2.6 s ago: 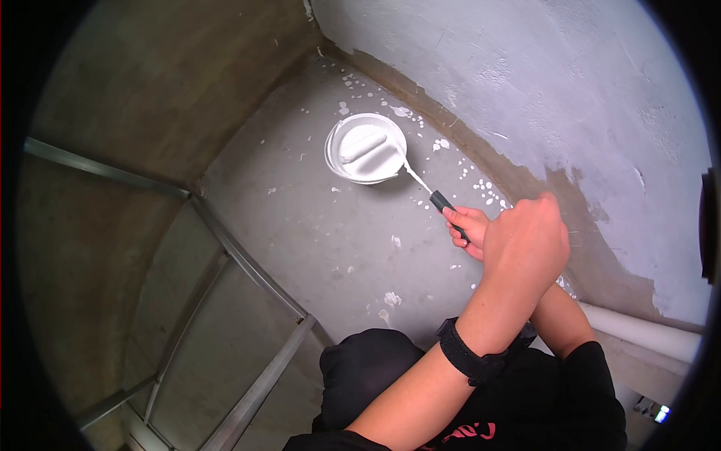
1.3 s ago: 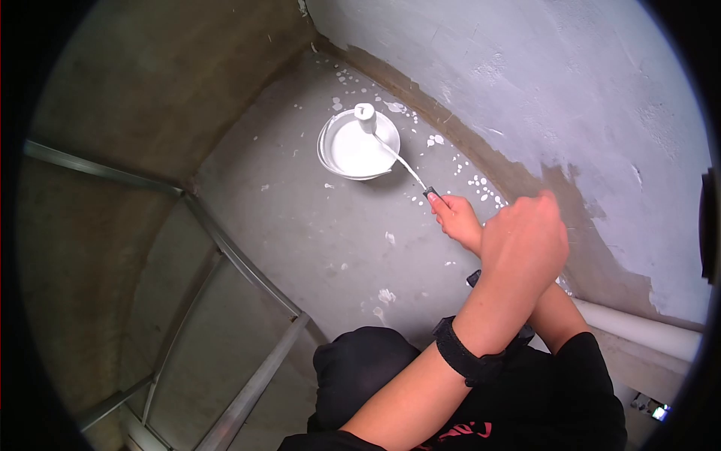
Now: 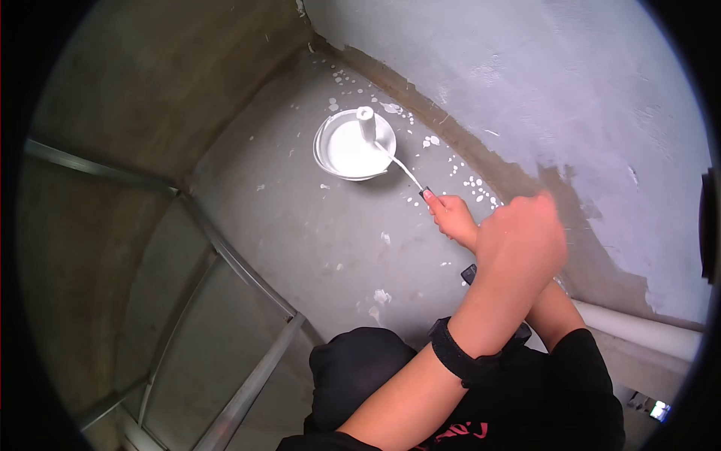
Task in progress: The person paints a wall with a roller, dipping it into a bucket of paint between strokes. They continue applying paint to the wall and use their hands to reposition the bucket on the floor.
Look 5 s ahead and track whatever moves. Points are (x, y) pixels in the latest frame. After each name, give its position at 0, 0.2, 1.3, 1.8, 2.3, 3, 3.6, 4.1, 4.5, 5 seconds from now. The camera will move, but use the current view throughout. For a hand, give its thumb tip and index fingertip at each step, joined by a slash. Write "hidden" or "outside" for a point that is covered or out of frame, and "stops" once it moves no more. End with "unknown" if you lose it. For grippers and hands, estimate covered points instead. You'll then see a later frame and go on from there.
small paint roller with black handle: (392, 158) (393, 157) (392, 158) (388, 163) (387, 161) (389, 164) (430, 158) (557, 195) (571, 194) (584, 212)
left hand: (544, 217)/(533, 226) (542, 215)/(530, 225) (541, 215)/(530, 224) (543, 217)/(532, 227) (545, 216)/(533, 228) (550, 212)/(539, 220) (612, 262)/(606, 267) (617, 315)/(608, 316) (609, 340)/(602, 338) (611, 332)/(604, 329)
right hand: (427, 193)/(435, 216) (428, 198)/(436, 219) (425, 191)/(435, 215) (426, 197)/(439, 218) (425, 198)/(438, 217) (424, 194)/(433, 220) (448, 220)/(455, 215) (569, 263)/(573, 271) (576, 249)/(576, 256) (589, 263)/(588, 272)

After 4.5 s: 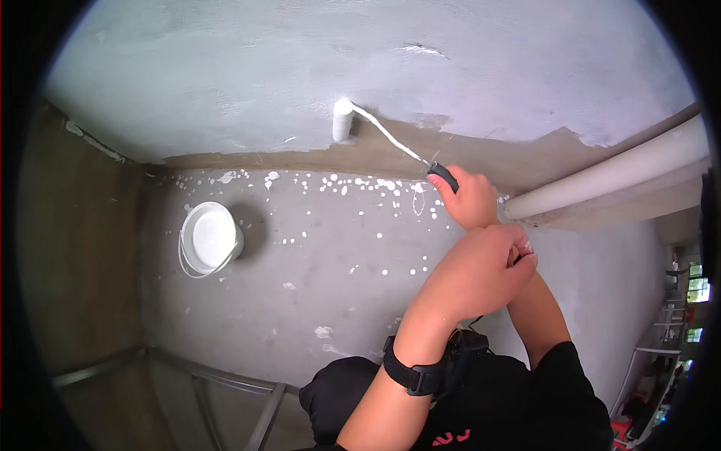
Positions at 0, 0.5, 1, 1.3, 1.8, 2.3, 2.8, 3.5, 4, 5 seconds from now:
small paint roller with black handle: (384, 131) (416, 133) (470, 141) (502, 151) (550, 171) (573, 185) (589, 183) (555, 188) (545, 189) (541, 177)
left hand: (531, 261)/(520, 263) (523, 252)/(512, 254) (531, 248)/(521, 251) (519, 248)/(509, 255) (470, 299)/(467, 301) (473, 280)/(470, 282) (470, 281)/(467, 283) unknown
right hand: (433, 177)/(444, 181) (464, 177)/(476, 183) (512, 185)/(520, 189) (537, 196)/(543, 200) (574, 212)/(578, 216) (585, 228)/(588, 237) (576, 225)/(563, 234) (544, 223)/(531, 234) (535, 227)/(527, 241) (530, 216)/(518, 230)

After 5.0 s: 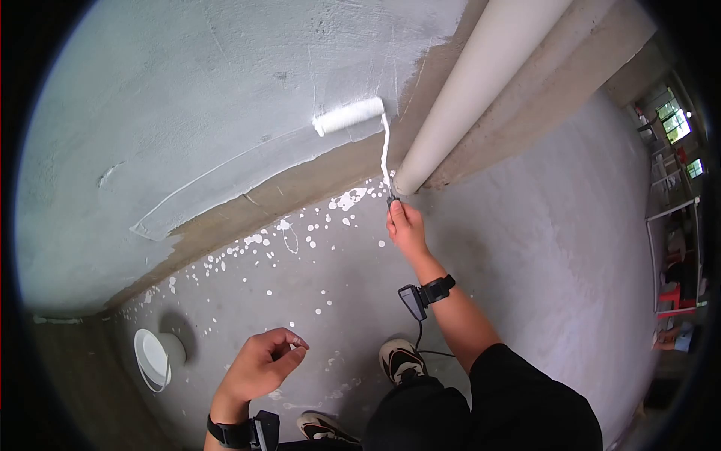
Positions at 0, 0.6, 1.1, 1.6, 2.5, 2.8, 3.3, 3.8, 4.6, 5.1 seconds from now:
small paint roller with black handle: (386, 141) (382, 159) (355, 95) (359, 139) (312, 126) (321, 134) (367, 176) (340, 170) (173, 236) (177, 232)
left hand: (302, 351)/(303, 352) (297, 355)/(298, 355) (297, 356)/(298, 356) (300, 357)/(302, 357) (300, 359)/(303, 357) (296, 358)/(300, 357) (299, 358)/(302, 358) (302, 357)/(302, 356) (299, 367)/(298, 363) (309, 383)/(307, 378)
right hand: (395, 199)/(391, 221) (395, 215)/(397, 233) (370, 174)/(372, 199) (371, 206)/(374, 225) (337, 202)/(350, 217) (343, 204)/(352, 214) (386, 223)/(394, 233) (374, 216)/(387, 222) (227, 240)/(257, 231) (222, 234)/(243, 224)

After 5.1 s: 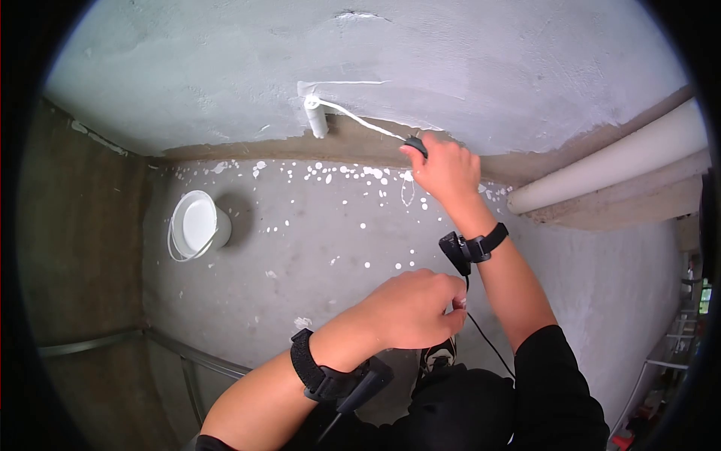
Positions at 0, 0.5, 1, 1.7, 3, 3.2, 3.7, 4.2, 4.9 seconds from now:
small paint roller with black handle: (356, 117) (462, 142) (491, 155) (331, 138) (299, 134) (328, 163) (380, 158) (400, 160) (417, 154)
left hand: (459, 314)/(452, 309) (468, 312)/(458, 306) (455, 300)/(448, 296) (453, 312)/(448, 307) (446, 323)/(440, 320) (456, 336)/(448, 335) (467, 353)/(469, 352) (464, 352)/(462, 351) (456, 355)/(455, 352)
right hand: (408, 147)/(428, 152) (503, 181)/(517, 189) (527, 195)/(540, 203) (370, 159)/(394, 161) (348, 159)/(373, 157) (391, 184)/(406, 174) (463, 161)/(463, 149) (475, 164)/(477, 151) (470, 189)/(484, 183)

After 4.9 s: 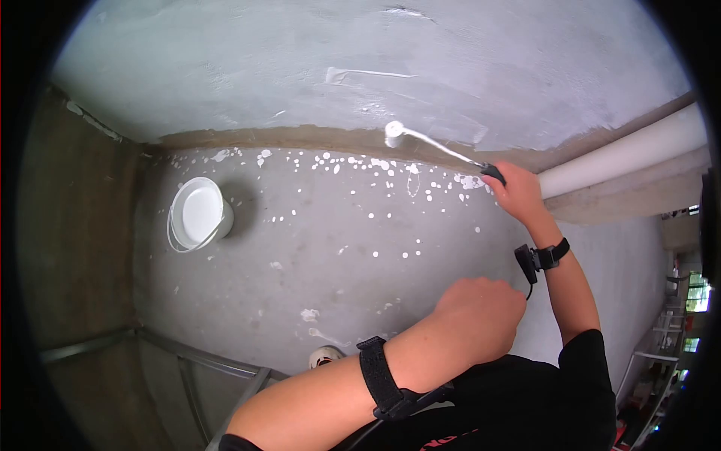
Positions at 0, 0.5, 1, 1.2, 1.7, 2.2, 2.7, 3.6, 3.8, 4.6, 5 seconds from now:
small paint roller with black handle: (437, 145) (375, 121) (437, 136) (492, 151) (539, 173) (549, 189) (521, 164) (581, 163) (591, 142) (513, 181) (539, 165)
left hand: (495, 322)/(492, 321) (496, 319)/(487, 316) (502, 306)/(489, 303) (501, 311)/(490, 306) (485, 293)/(479, 291) (485, 290)/(479, 288) (483, 290)/(476, 289) (482, 298)/(477, 294) (484, 298)/(478, 295) (475, 297)/(470, 294) (475, 298)/(471, 294)
right hand: (486, 179)/(497, 174) (420, 153)/(432, 156) (475, 177)/(484, 182) (521, 191)/(529, 198) (557, 210)/(562, 218) (553, 234)/(556, 244) (541, 203)/(545, 211) (562, 219)/(567, 223) (571, 189)/(576, 196) (501, 218)/(507, 221) (526, 207)/(532, 209)

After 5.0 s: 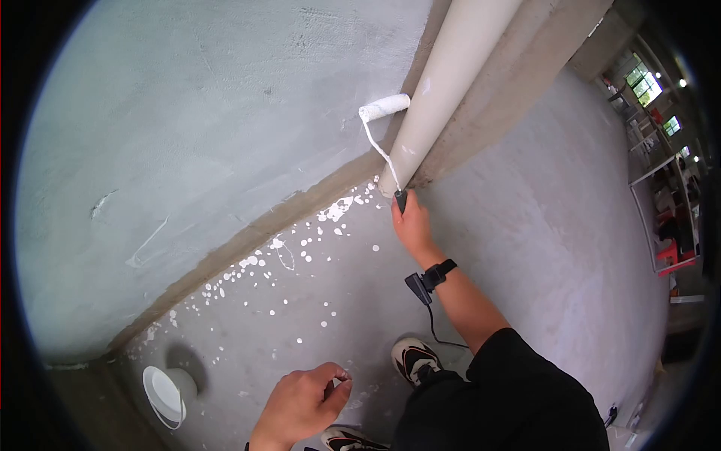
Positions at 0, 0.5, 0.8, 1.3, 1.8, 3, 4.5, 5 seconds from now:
small paint roller with black handle: (377, 148) (377, 137) (391, 94) (371, 156) (367, 186) (373, 195) (367, 192) (354, 190)
right hand: (393, 202)/(403, 197) (395, 194)/(405, 191) (399, 159)/(409, 161) (380, 202)/(390, 197) (381, 229)/(390, 224) (406, 239)/(414, 236) (398, 243)/(408, 237) (386, 245)/(397, 235)

